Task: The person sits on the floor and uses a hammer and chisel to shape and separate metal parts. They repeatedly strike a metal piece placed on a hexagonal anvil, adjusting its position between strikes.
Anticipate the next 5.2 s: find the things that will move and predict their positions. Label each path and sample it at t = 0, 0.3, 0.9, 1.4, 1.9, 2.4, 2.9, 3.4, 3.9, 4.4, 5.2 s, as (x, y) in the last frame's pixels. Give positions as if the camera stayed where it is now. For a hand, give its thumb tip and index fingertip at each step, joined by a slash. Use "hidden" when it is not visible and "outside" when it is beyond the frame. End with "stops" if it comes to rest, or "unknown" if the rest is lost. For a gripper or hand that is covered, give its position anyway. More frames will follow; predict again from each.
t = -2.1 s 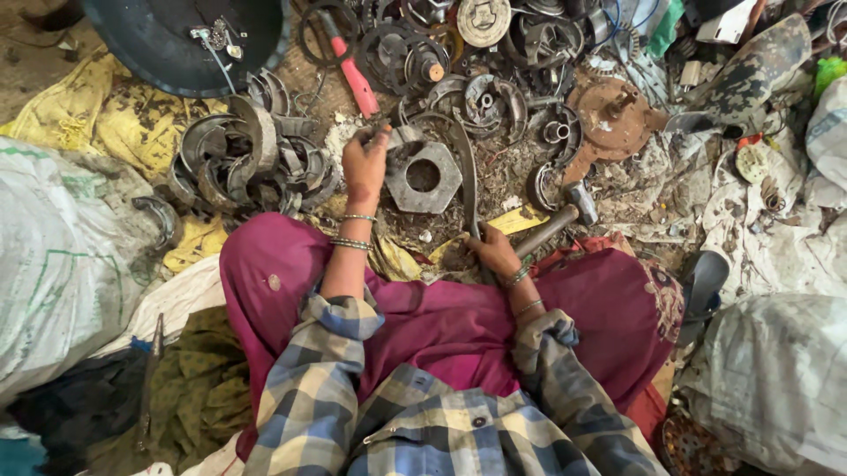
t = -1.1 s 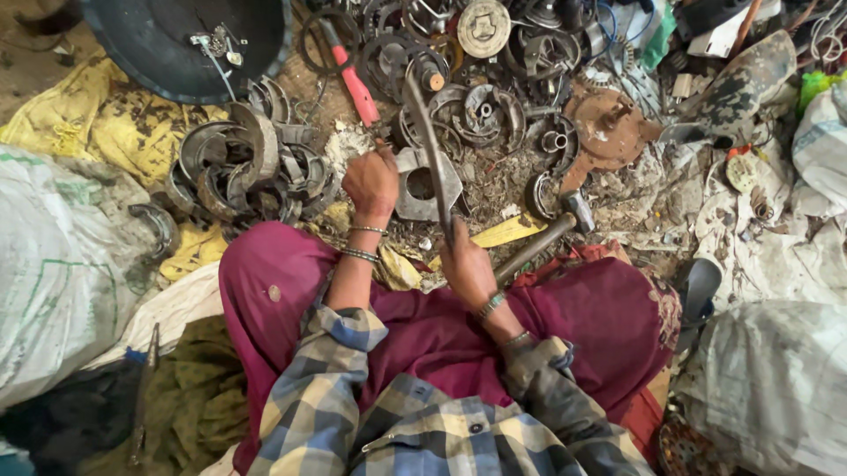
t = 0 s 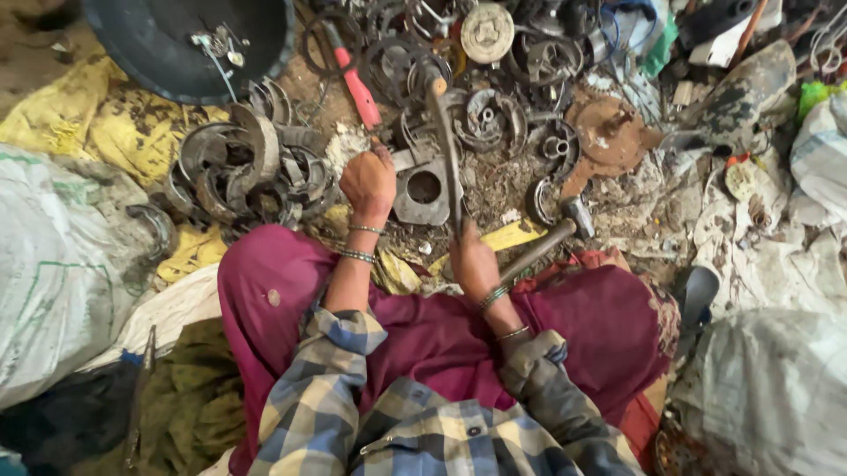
curved metal chopping blade: (450, 165) (501, 165) (432, 170) (590, 203) (658, 195) (604, 138) (484, 140) (446, 146) (440, 164) (431, 163) (467, 171)
right hand: (454, 237)/(464, 226) (460, 224)/(467, 219) (452, 228)/(463, 214) (471, 219)/(479, 212) (482, 220)/(493, 212) (483, 219)/(500, 208) (460, 219)/(476, 214) (447, 232)/(462, 217) (447, 231)/(458, 218) (448, 231)/(460, 220) (455, 233)/(469, 224)

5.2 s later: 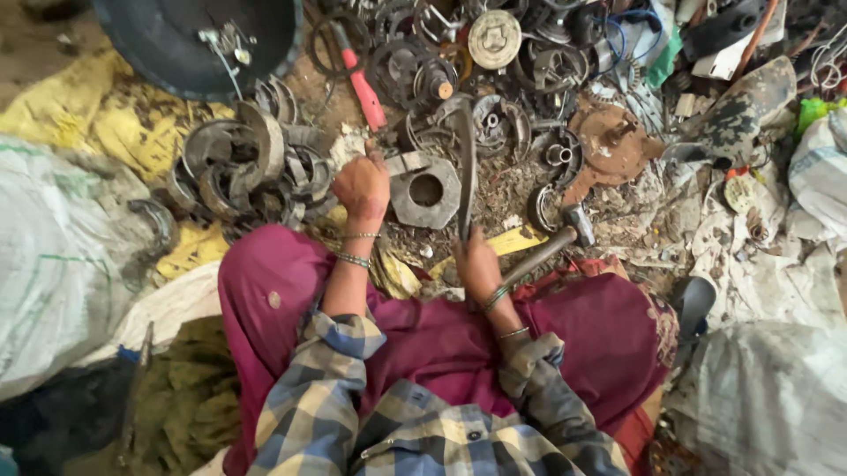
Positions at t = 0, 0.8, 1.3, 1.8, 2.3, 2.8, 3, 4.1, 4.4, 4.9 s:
curved metal chopping blade: (468, 175) (519, 131) (459, 131) (449, 140) (430, 150) (424, 149) (487, 129) (453, 139) (618, 200) (603, 133)
right hand: (455, 236)/(468, 227) (474, 221)/(487, 213) (449, 212)/(463, 203) (442, 216)/(456, 205) (438, 212)/(450, 199) (442, 212)/(455, 204) (463, 210)/(476, 203) (444, 214)/(458, 206) (473, 208)/(485, 203) (487, 207)/(501, 199)

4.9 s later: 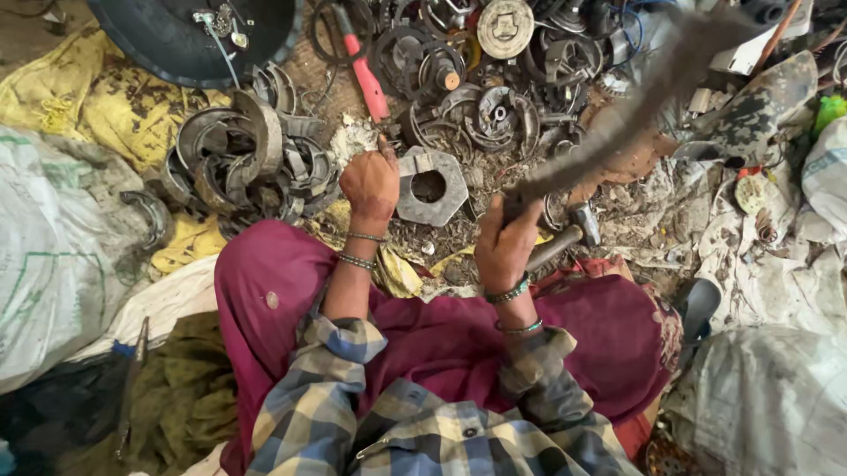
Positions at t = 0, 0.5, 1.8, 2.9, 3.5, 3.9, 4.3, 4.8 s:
curved metal chopping blade: (615, 132) (557, 127) (537, 181) (534, 184) (488, 190) (495, 192) (509, 177) (509, 177)
curved metal brake shoe: (408, 164) (405, 161) (399, 158) (398, 158) (397, 150) (444, 172) (451, 177) (452, 179)
left hand: (387, 139)/(379, 167) (386, 143)/(377, 166) (373, 137)/(369, 165) (370, 137)/(366, 163) (407, 147)/(373, 170) (449, 206)/(425, 191) (442, 225)/(431, 212) (447, 230)/(433, 223)
right hand: (493, 205)/(508, 197) (485, 204)/(491, 200) (465, 226)/(469, 229) (463, 222)/(470, 224) (479, 254)/(487, 245) (475, 249)/(482, 243) (482, 239)/(496, 226) (480, 238)/(493, 229)

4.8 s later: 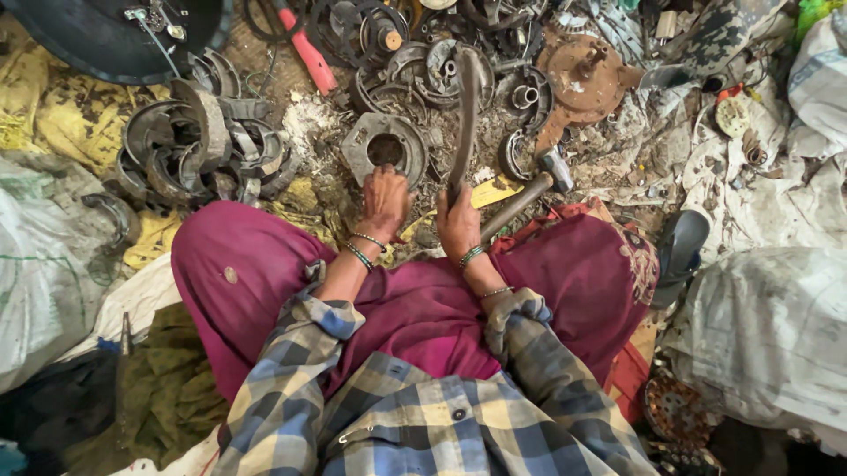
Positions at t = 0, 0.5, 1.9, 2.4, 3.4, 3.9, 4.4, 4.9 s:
curved metal chopping blade: (466, 132) (467, 138) (439, 133) (451, 126) (477, 125) (441, 130) (424, 138) (447, 140)
left hand: (413, 196)/(399, 191) (414, 195)/(401, 188) (407, 195)/(398, 187) (400, 188)/(398, 188) (396, 185)/(396, 187) (396, 182)/(396, 188) (391, 184)/(391, 185) (387, 180)/(377, 165)

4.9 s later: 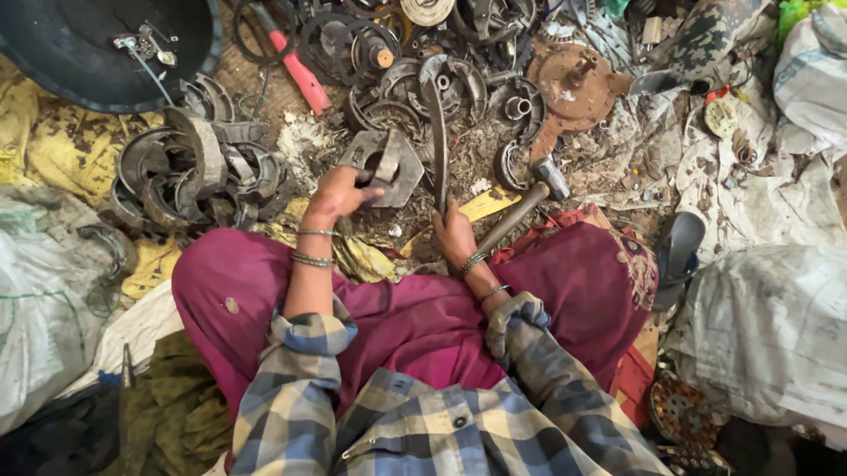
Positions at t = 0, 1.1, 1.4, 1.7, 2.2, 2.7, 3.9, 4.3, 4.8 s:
curved metal chopping blade: (439, 152) (430, 157) (439, 149) (407, 162) (417, 158) (450, 139) (456, 159) (454, 140) (445, 146)
left hand: (382, 195)/(371, 180) (372, 173)/(361, 156) (355, 163)/(361, 155) (360, 155)/(362, 149) (357, 158)/(362, 154) (361, 164)/(361, 153) (358, 179)/(350, 152) (357, 174)/(358, 170) (359, 170)/(360, 170)

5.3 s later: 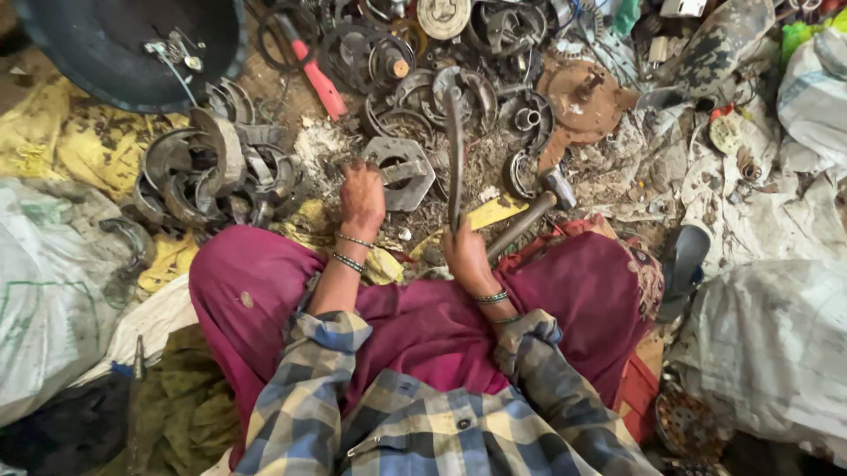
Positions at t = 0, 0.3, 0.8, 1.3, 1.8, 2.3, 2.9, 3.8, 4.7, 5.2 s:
curved metal chopping blade: (455, 165) (474, 153) (537, 189) (487, 152) (493, 164) (536, 201) (481, 164) (522, 162) (445, 156) (464, 167)
right hand: (447, 231)/(461, 218) (451, 224)/(463, 214) (458, 213)/(458, 220) (450, 221)/(460, 213) (448, 221)/(460, 221) (460, 222)/(466, 236) (454, 224)/(462, 217) (461, 229)/(470, 222) (444, 235)/(458, 218) (454, 230)/(470, 219)

